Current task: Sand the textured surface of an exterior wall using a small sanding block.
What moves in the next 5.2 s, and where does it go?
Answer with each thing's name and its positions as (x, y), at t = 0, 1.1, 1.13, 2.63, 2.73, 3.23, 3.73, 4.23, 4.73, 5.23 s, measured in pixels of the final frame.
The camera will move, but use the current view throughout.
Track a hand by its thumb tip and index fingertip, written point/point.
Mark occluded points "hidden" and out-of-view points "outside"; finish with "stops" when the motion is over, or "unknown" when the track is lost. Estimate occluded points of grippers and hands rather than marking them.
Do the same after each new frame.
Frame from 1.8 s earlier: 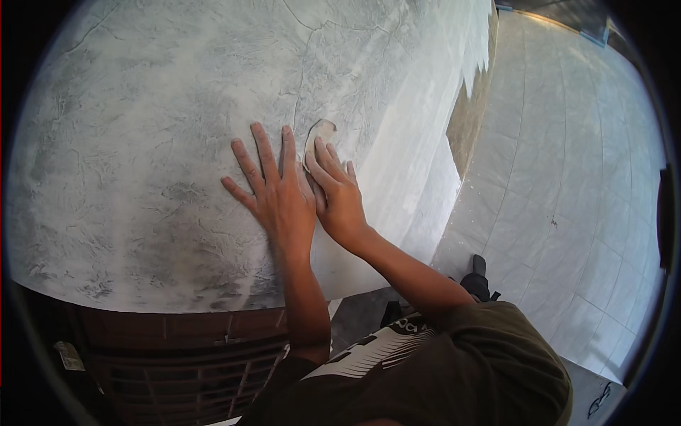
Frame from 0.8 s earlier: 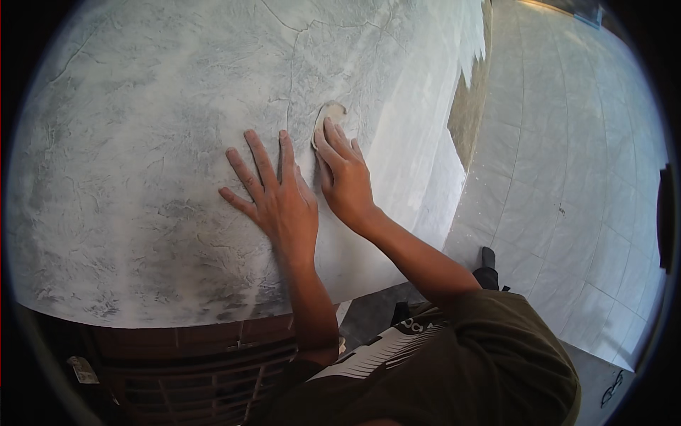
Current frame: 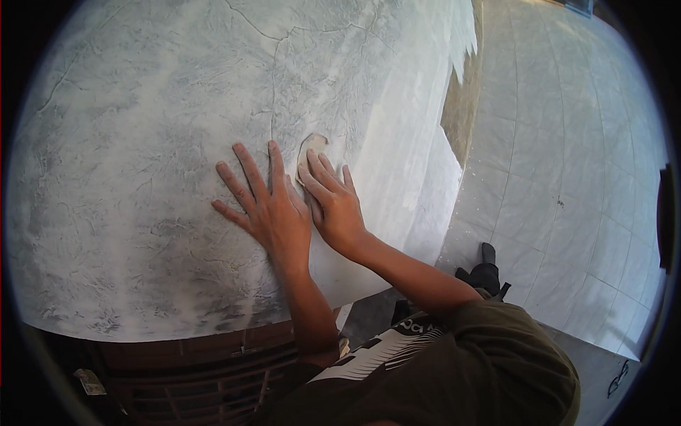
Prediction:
small pale sanding pad: (312, 158) (323, 117) (326, 108) (326, 137) (318, 162) (339, 110) (317, 155) (329, 115) (322, 160) (338, 129)
right hand: (311, 190)/(301, 164) (321, 152)/(312, 123) (319, 151)/(312, 123) (321, 168)/(315, 140) (317, 190)/(308, 161) (330, 145)/(324, 118) (314, 183)/(307, 154) (319, 161)/(314, 130) (320, 187)/(313, 159) (330, 171)/(324, 144)

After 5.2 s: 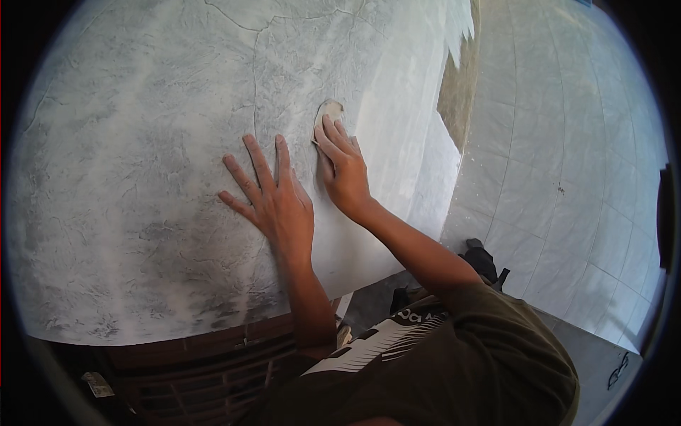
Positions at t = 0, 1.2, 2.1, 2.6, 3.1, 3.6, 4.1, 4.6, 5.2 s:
small pale sanding pad: (328, 121) (327, 145) (336, 129) (336, 142) (329, 154) (337, 136) (336, 163) (349, 135) (332, 137)
right hand: (321, 165)/(314, 138) (326, 176)/(317, 150) (331, 167)/(324, 141) (328, 177)/(323, 153) (330, 187)/(322, 164) (329, 174)/(324, 149) (336, 186)/(329, 165) (342, 169)/(338, 145) (330, 179)/(322, 154)

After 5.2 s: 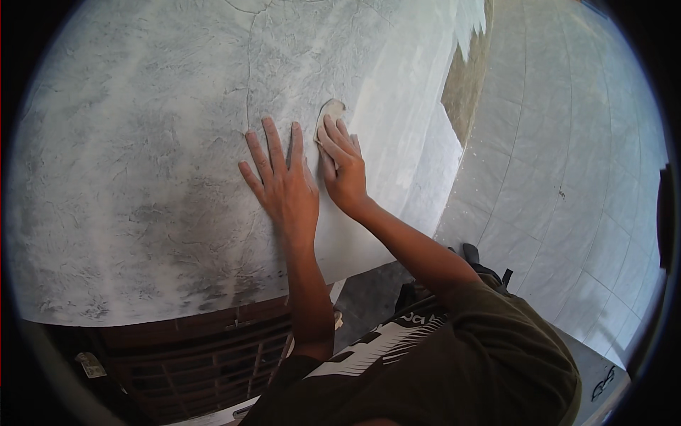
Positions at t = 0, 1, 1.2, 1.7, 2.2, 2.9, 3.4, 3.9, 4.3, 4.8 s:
small pale sanding pad: (330, 120) (340, 136) (338, 129) (341, 125) (324, 97) (330, 106) (333, 114) (300, 95) (301, 96) (280, 86)
left hand: (302, 160)/(299, 123) (304, 162)/(299, 125) (307, 162)/(297, 125) (312, 160)/(298, 125) (303, 143)/(283, 114) (283, 125)/(268, 107) (284, 134)/(272, 111) (283, 139)/(272, 118) stops
right hand: (325, 163)/(318, 138) (337, 164)/(328, 143) (339, 159)/(329, 138) (343, 150)/(327, 132) (334, 126)/(315, 113) (339, 125)/(318, 120) (340, 131)/(321, 127) (323, 116)/(302, 114) (325, 115)/(304, 115) (312, 107)/(291, 109)

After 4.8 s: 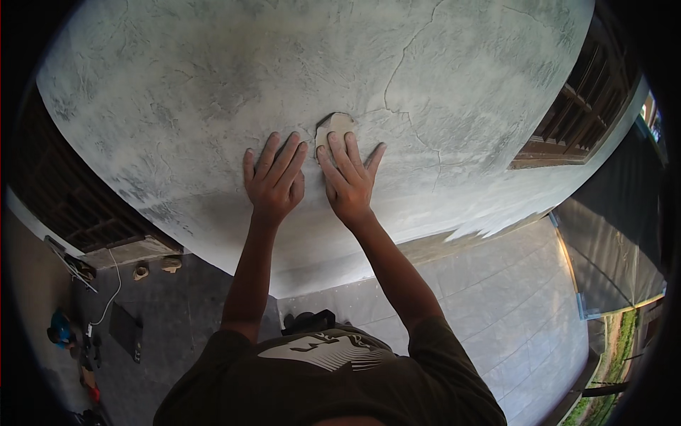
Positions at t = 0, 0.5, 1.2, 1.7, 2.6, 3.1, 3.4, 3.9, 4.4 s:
small pale sanding pad: (335, 135) (338, 162) (342, 127) (338, 148) (345, 169) (339, 132) (339, 163) (336, 124) (336, 126)
left hand: (291, 165)/(303, 146) (293, 164)/(305, 144) (299, 160)/(311, 134) (300, 142)/(312, 111) (300, 142)/(311, 107) stops
right hand: (329, 172)/(319, 157) (331, 186)/(321, 171) (337, 167)/(325, 146) (334, 178)/(321, 160) (342, 188)/(331, 172) (335, 171)/(324, 152) (336, 184)/(326, 167) (330, 166)/(319, 147) (333, 165)/(322, 146)

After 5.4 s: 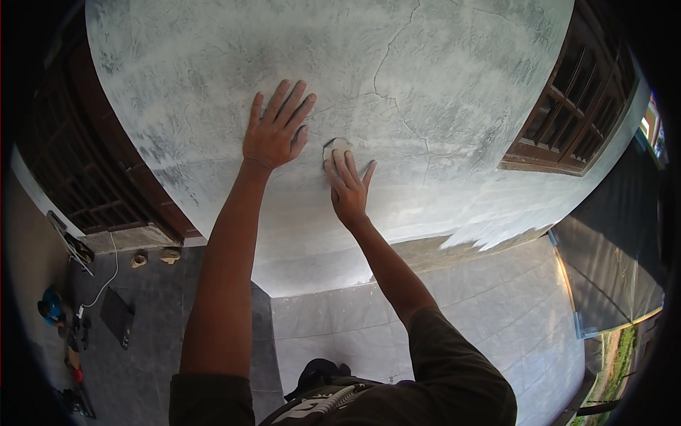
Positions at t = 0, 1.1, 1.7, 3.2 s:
small pale sanding pad: (337, 154) (343, 154) (334, 109) (337, 125)
right hand: (334, 175)/(326, 157) (334, 169)/(326, 152) (327, 145)/(319, 126) (332, 156)/(323, 140)

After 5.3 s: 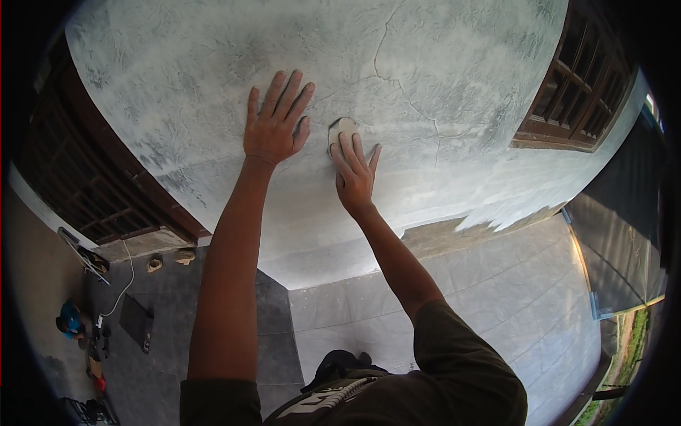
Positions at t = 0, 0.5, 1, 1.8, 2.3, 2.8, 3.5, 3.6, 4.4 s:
small pale sanding pad: (343, 136) (344, 146) (343, 102) (337, 108) (342, 101) (343, 142) (346, 119) (347, 133) (343, 136)
right hand: (337, 163)/(329, 146) (342, 164)/(332, 148) (340, 136)/(330, 118) (335, 144)/(326, 124) (338, 138)/(331, 120) (340, 164)/(333, 147) (342, 151)/(333, 134) (344, 162)/(336, 145) (341, 156)/(331, 140)

